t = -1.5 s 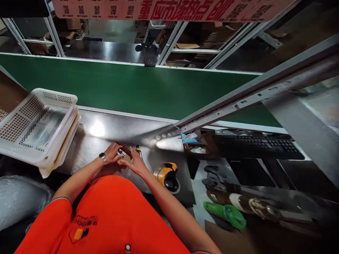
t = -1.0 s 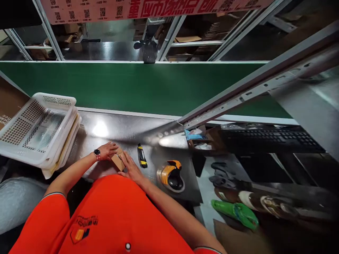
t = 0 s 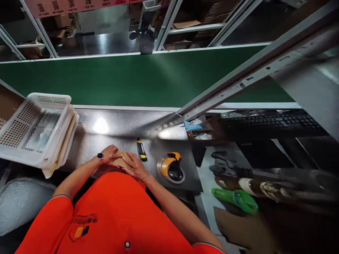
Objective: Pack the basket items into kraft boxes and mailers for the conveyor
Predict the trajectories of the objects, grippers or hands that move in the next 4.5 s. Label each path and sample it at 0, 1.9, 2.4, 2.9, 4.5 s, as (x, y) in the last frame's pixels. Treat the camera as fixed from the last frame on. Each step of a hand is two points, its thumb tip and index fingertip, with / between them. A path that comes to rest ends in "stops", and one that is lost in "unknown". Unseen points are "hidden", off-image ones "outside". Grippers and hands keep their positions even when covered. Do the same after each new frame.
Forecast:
yellow tape dispenser: (172, 168) (131, 160) (130, 163) (129, 164) (143, 174)
right hand: (123, 166)/(121, 157) (142, 158)/(136, 156) (139, 162)/(131, 160) (129, 173)/(129, 163) (144, 182)/(141, 174)

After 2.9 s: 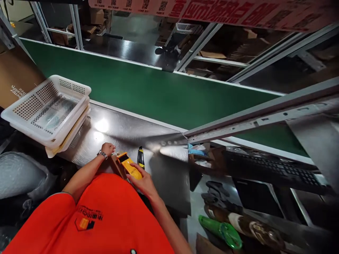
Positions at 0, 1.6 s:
small kraft box: (117, 162) (125, 167)
yellow tape dispenser: (129, 167) (139, 180)
left hand: (116, 146)/(114, 152) (119, 169)/(127, 162)
right hand: (127, 175)/(128, 166) (139, 188)/(136, 180)

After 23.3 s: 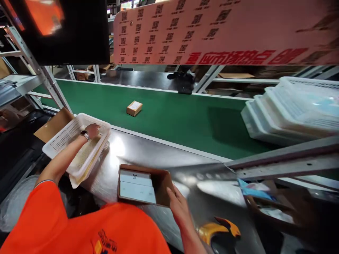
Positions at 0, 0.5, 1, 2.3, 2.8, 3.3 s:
yellow tape dispenser: (220, 236) (220, 236) (220, 236) (220, 236) (220, 236) (221, 246)
larger kraft box: hidden (143, 186) (142, 188) (149, 202) (147, 201) (152, 204)

